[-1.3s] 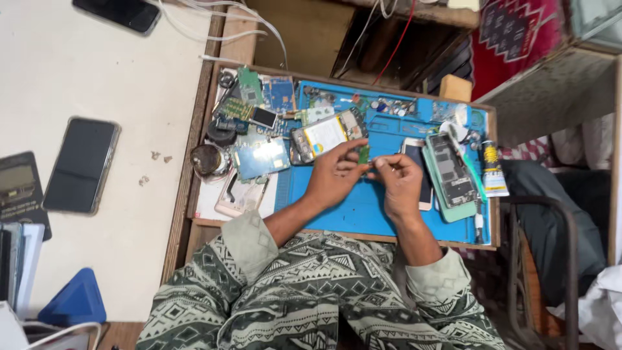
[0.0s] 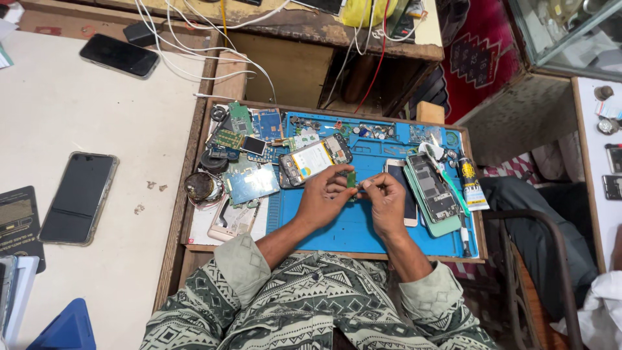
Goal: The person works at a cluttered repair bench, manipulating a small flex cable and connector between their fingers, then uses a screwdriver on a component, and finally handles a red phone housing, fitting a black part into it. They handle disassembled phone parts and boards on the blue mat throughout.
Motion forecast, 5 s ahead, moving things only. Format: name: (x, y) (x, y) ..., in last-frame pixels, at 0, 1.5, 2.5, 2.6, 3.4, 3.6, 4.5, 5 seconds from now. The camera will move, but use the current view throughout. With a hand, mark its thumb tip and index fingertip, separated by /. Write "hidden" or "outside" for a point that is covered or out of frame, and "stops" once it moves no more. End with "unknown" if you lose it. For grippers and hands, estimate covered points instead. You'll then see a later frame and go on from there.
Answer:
small green circuit board: (352, 181) (355, 180) (356, 180) (356, 181) (354, 187) (354, 187) (351, 191) (340, 198)
tiny metal blade: (360, 187) (364, 185) (365, 186) (365, 187) (362, 192) (362, 191) (372, 191) (374, 191)
left hand: (354, 191)/(353, 168) (357, 191)/(357, 168) (357, 192)/(357, 168) (357, 192)/(357, 167) (355, 199)/(355, 172) (355, 199)/(356, 174) (351, 192)/(356, 174) (344, 193)/(357, 187)
right hand: (365, 179)/(366, 184) (369, 180)/(370, 185) (373, 182)/(374, 187) (372, 182)/(374, 188) (369, 187)/(372, 192) (369, 188)/(372, 193) (382, 184)/(385, 188) (379, 191)/(386, 189)

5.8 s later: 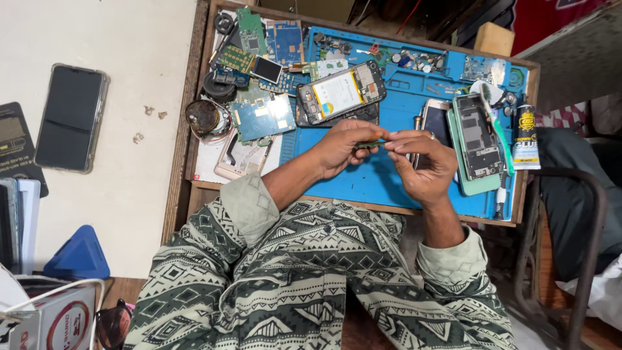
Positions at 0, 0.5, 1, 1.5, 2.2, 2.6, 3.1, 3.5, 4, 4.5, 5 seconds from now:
small green circuit board: (371, 145) (370, 145) (371, 146) (395, 136) (386, 142) (385, 147) stops
tiny metal blade: (385, 145) (382, 146) (382, 146) (390, 144) (399, 142) stops
left hand: (377, 131)/(387, 138) (379, 132)/(389, 140) (381, 132)/(388, 142) (386, 128)/(400, 137) (390, 140)/(390, 145) (391, 140)/(383, 155) stops
right hand: (391, 150)/(399, 148) (385, 150)/(392, 149) (385, 148)/(392, 149) (406, 136)/(412, 132) (409, 137)/(419, 136) stops

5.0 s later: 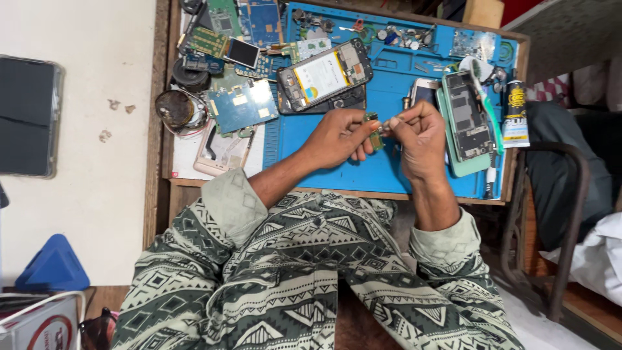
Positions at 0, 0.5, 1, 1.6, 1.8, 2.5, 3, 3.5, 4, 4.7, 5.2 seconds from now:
small green circuit board: (374, 132) (376, 128) (377, 125) (373, 128) (373, 128) (373, 125) (370, 121) (364, 118) (360, 116) (363, 117) (366, 117)
tiny metal blade: (386, 126) (388, 122) (395, 117) (390, 136) (389, 135) (387, 135) (384, 130) (386, 128) (383, 125) stops
left hand: (378, 125)/(372, 141) (377, 121)/(379, 133) (376, 120)/(381, 129) (370, 132)/(383, 128) (368, 131)/(382, 126) (368, 127)/(381, 122) (367, 125)/(378, 121) (367, 121)/(377, 118) (368, 122)/(376, 116) (370, 122)/(378, 120) (374, 127)/(374, 121)
right hand: (394, 118)/(405, 118) (397, 114)/(405, 115) (408, 110)/(414, 112) (398, 133)/(413, 135) (396, 134)/(409, 135) (393, 133)/(404, 135) (388, 129)/(399, 132) (389, 130)/(400, 131) (386, 124)/(397, 126) (391, 121)/(401, 122) (390, 119)/(402, 120)

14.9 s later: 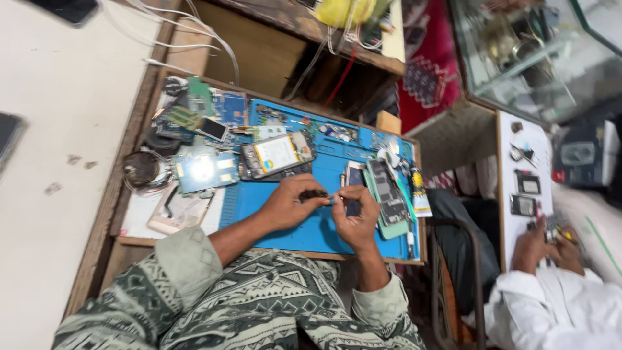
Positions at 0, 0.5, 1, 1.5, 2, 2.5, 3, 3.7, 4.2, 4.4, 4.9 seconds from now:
left hand: (325, 204)/(323, 197) (322, 203)/(320, 197) (320, 204)/(319, 200) (323, 204)/(322, 198) (317, 205)/(319, 198) (314, 203)/(319, 198) (312, 204)/(318, 198) (316, 209)/(317, 203) stops
right hand: (337, 197)/(344, 196) (331, 194)/(339, 194) (331, 197)/(339, 197) (333, 197)/(341, 196) (334, 200)/(345, 198) (331, 206)/(339, 206) (329, 205)/(336, 206) (326, 202)/(333, 201) stops

